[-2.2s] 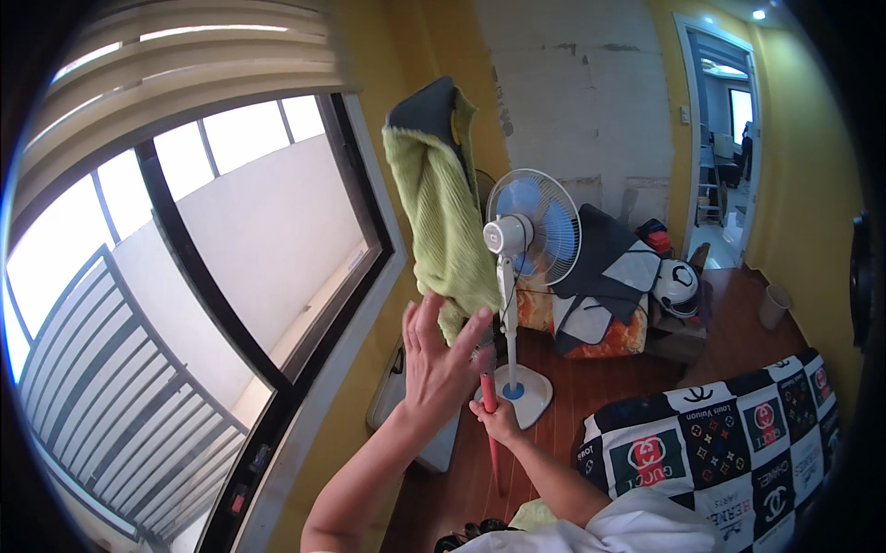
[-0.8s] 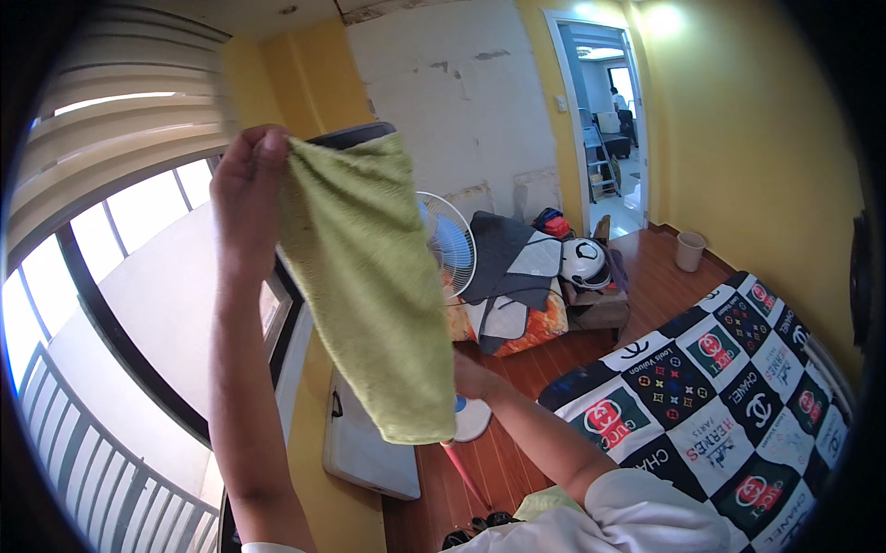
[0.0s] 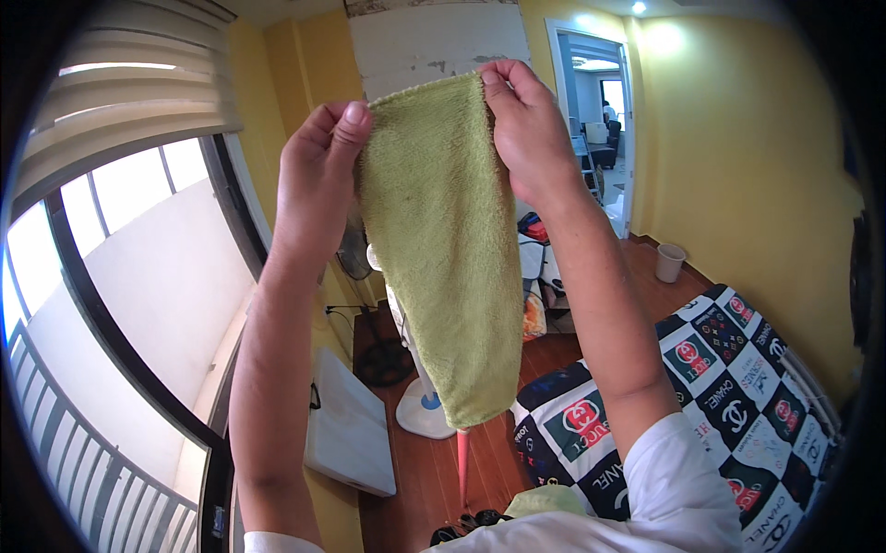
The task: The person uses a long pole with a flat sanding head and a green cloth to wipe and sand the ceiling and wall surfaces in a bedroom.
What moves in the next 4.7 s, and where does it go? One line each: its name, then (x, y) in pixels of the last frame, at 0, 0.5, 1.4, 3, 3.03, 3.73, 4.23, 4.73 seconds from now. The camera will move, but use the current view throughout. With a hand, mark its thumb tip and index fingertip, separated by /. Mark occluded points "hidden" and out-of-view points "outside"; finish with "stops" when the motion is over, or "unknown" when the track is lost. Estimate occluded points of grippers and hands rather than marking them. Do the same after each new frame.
red pole with flat head: (462, 445) (462, 433) (441, 437) (410, 444) (410, 443) (413, 448) (401, 440) (399, 432)
green cloth: (443, 242) (420, 256) (378, 265) (348, 274) (351, 272) (356, 279) (335, 305) (325, 301)
left hand: (359, 106)/(375, 115) (314, 160)/(328, 151) (271, 183)/(314, 175) (278, 195)/(308, 187) (280, 196)/(309, 187) (265, 199)/(313, 192) (240, 198)/(274, 192) (217, 212)/(246, 198)
right hand: (485, 71)/(476, 80) (385, 103)/(425, 89) (347, 117)/(371, 103) (314, 140)/(341, 131) (315, 140)/(342, 131) (301, 144)/(327, 122) (286, 150)/(288, 160) (267, 157)/(274, 140)

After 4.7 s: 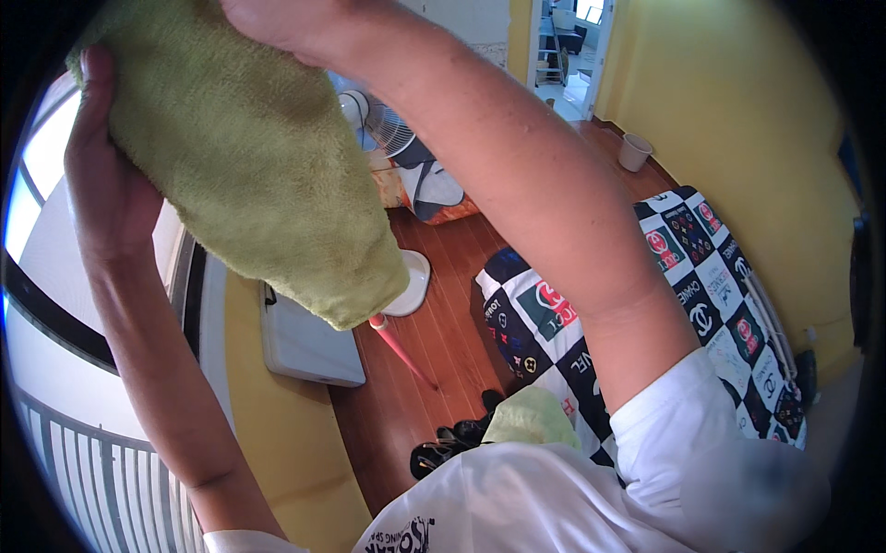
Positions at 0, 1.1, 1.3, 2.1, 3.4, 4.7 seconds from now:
red pole with flat head: (383, 332) (384, 27) outside outside outside outside
green cloth: (256, 159) outside hidden hidden hidden hidden
right hand: outside (381, 231)/(386, 230) (398, 126)/(398, 131) outside outside outside

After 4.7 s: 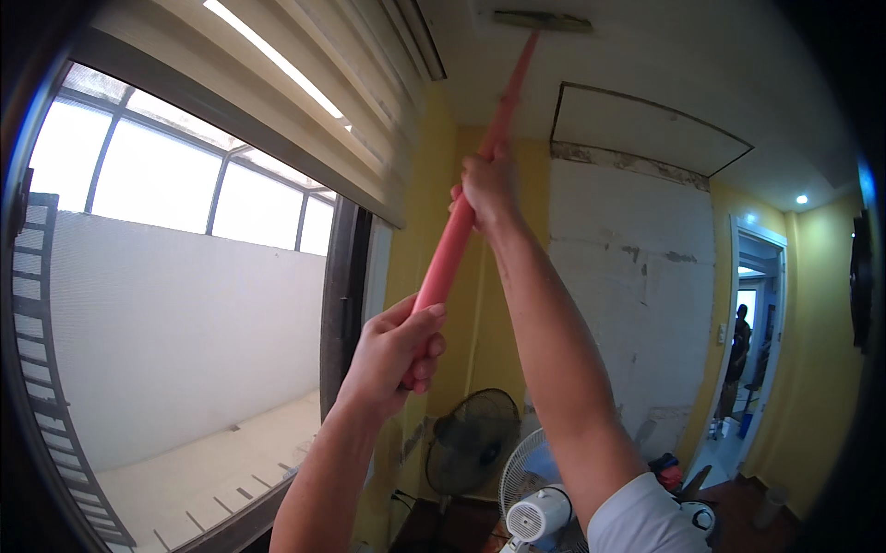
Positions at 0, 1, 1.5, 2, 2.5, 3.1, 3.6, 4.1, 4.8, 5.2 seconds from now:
red pole with flat head: (483, 163) (519, 202) (431, 168) (519, 193) (565, 271) (462, 211) (480, 254) (498, 257) (487, 251) (533, 252)
green cloth: (541, 22) (527, 20) (486, 11) (512, 9) (577, 18) outside (503, 4) (517, 8) (507, 9) outside
left hand: (438, 307)/(440, 306) (501, 400)/(497, 376) (363, 351)/(368, 330) (511, 342)/(507, 320) (540, 504)/(519, 469) (454, 512)/(399, 436) (505, 528)/(455, 446) (508, 534)/(460, 455) (486, 522)/(467, 455) (537, 519)/(523, 461)
right hand: (469, 161)/(484, 142) (504, 209)/(509, 187) (418, 172)/(446, 146) (508, 178)/(515, 150) (552, 307)/(547, 302) (454, 173)/(448, 202) (485, 202)/(468, 233) (491, 208)/(479, 235) (461, 212)/(460, 240) (518, 206)/(511, 202)

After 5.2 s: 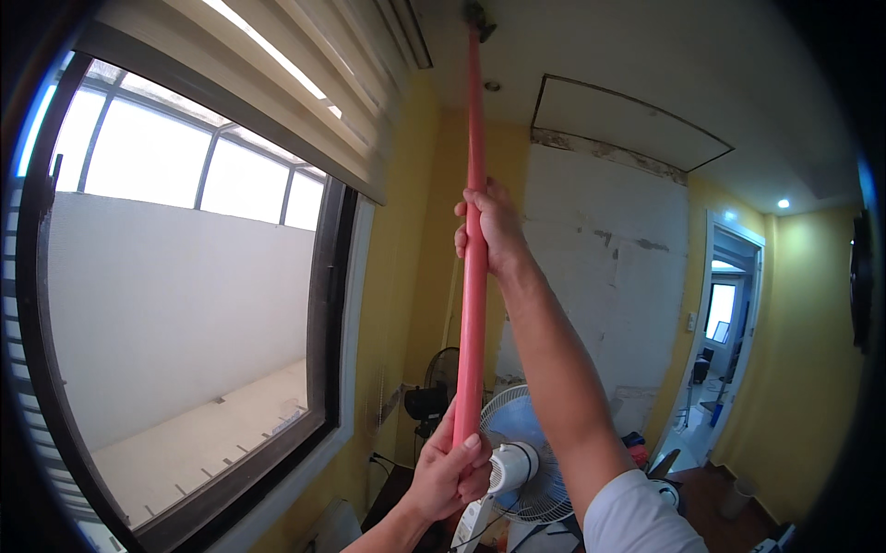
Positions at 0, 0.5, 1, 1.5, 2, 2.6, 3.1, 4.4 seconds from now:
red pole with flat head: (476, 221) (479, 209) (479, 215) (479, 210) (455, 212) (457, 208) (599, 229) (723, 246)
green cloth: (476, 19) (490, 32) (470, 31) (475, 23) (464, 32) (472, 34) (577, 59) (680, 107)
left hand: (474, 438)/(467, 392) (472, 416)/(454, 365) (489, 429)/(469, 378) (486, 412)/(449, 357) (458, 409)/(423, 351) (459, 408)/(424, 343) (625, 431)/(588, 379) (746, 364)/(744, 370)
right hand: (471, 186)/(469, 183) (476, 176)/(475, 167) (469, 168)/(469, 152) (483, 161)/(475, 155) (467, 150)/(456, 155) (463, 145)/(459, 150) (589, 182)/(581, 177) (730, 307)/(737, 288)

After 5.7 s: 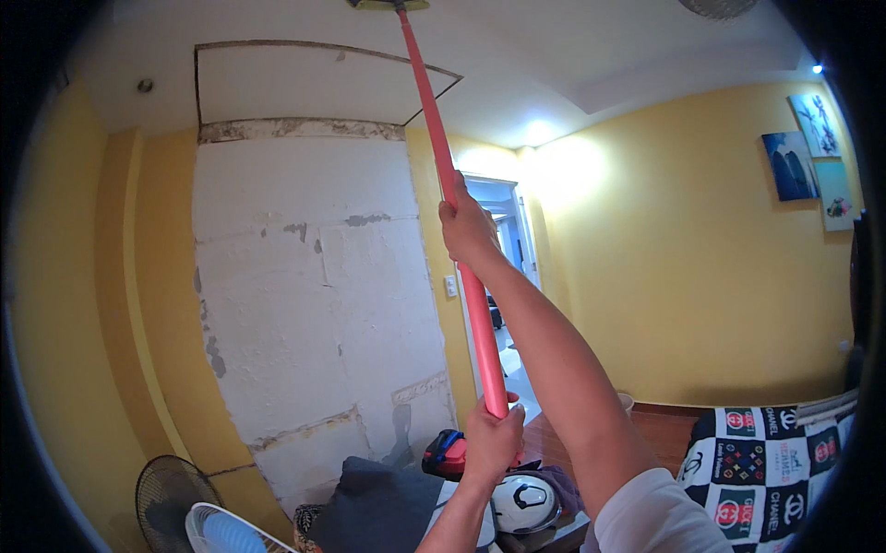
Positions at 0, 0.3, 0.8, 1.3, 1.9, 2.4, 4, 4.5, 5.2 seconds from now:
red pole with flat head: (451, 200) (519, 206) (520, 193) (453, 179) (528, 190) (526, 206) (565, 209) (597, 205) (625, 205)
green cloth: (388, 4) (491, 44) (511, 43) (425, 1) (473, 38) (505, 63) hidden (605, 137) (622, 144)
left hand: (523, 408)/(514, 399) (550, 367)/(539, 361) (555, 356)/(541, 350) (530, 339)/(519, 337) (588, 333)/(580, 333) (564, 341)/(553, 337) (555, 178)/(541, 164) (591, 195)/(580, 181) (626, 206)/(614, 192)
right hand: (446, 205)/(463, 174) (505, 205)/(515, 184) (506, 190)/(517, 165) (426, 157)/(436, 130) (520, 189)/(524, 170) (506, 187)/(516, 166) (593, 278)/(588, 283) (616, 273)/(609, 281) (649, 271)/(646, 278)

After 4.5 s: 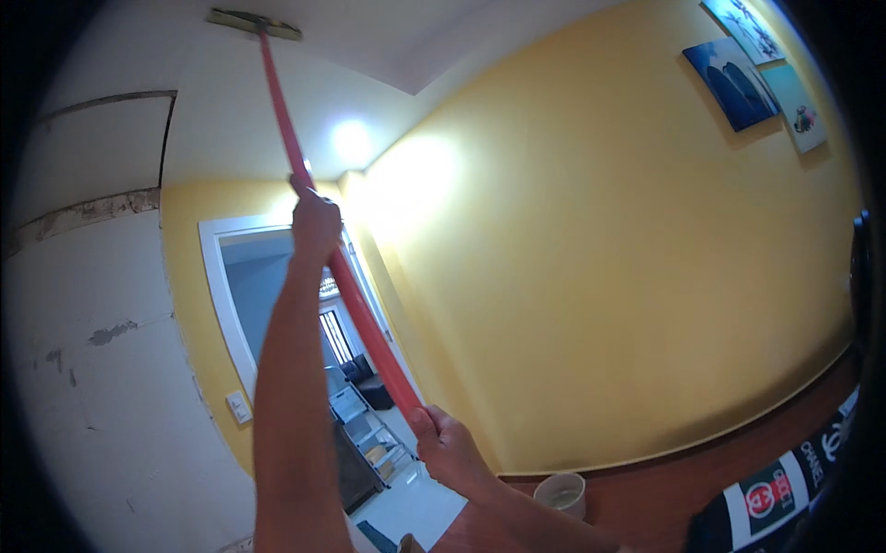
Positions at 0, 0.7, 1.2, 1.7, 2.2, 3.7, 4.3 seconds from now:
red pole with flat head: (316, 221) (440, 198) (465, 203) (500, 194) (561, 203) (551, 164) (641, 130)
green cloth: (255, 25) (370, 48) (388, 61) (421, 80) (454, 76) (472, 110) (538, 60)
left hand: (326, 202)/(294, 180) (449, 200)/(409, 180) (469, 209)/(436, 190) (507, 194)/(474, 185) (579, 214)/(547, 202) (558, 154)/(533, 149) (658, 135)/(630, 123)
right hand: (414, 409)/(413, 421) (545, 341)/(542, 354) (568, 329)/(568, 346) (577, 298)/(584, 317) (640, 343)/(644, 342) (600, 224)/(607, 223) (699, 206)/(705, 214)

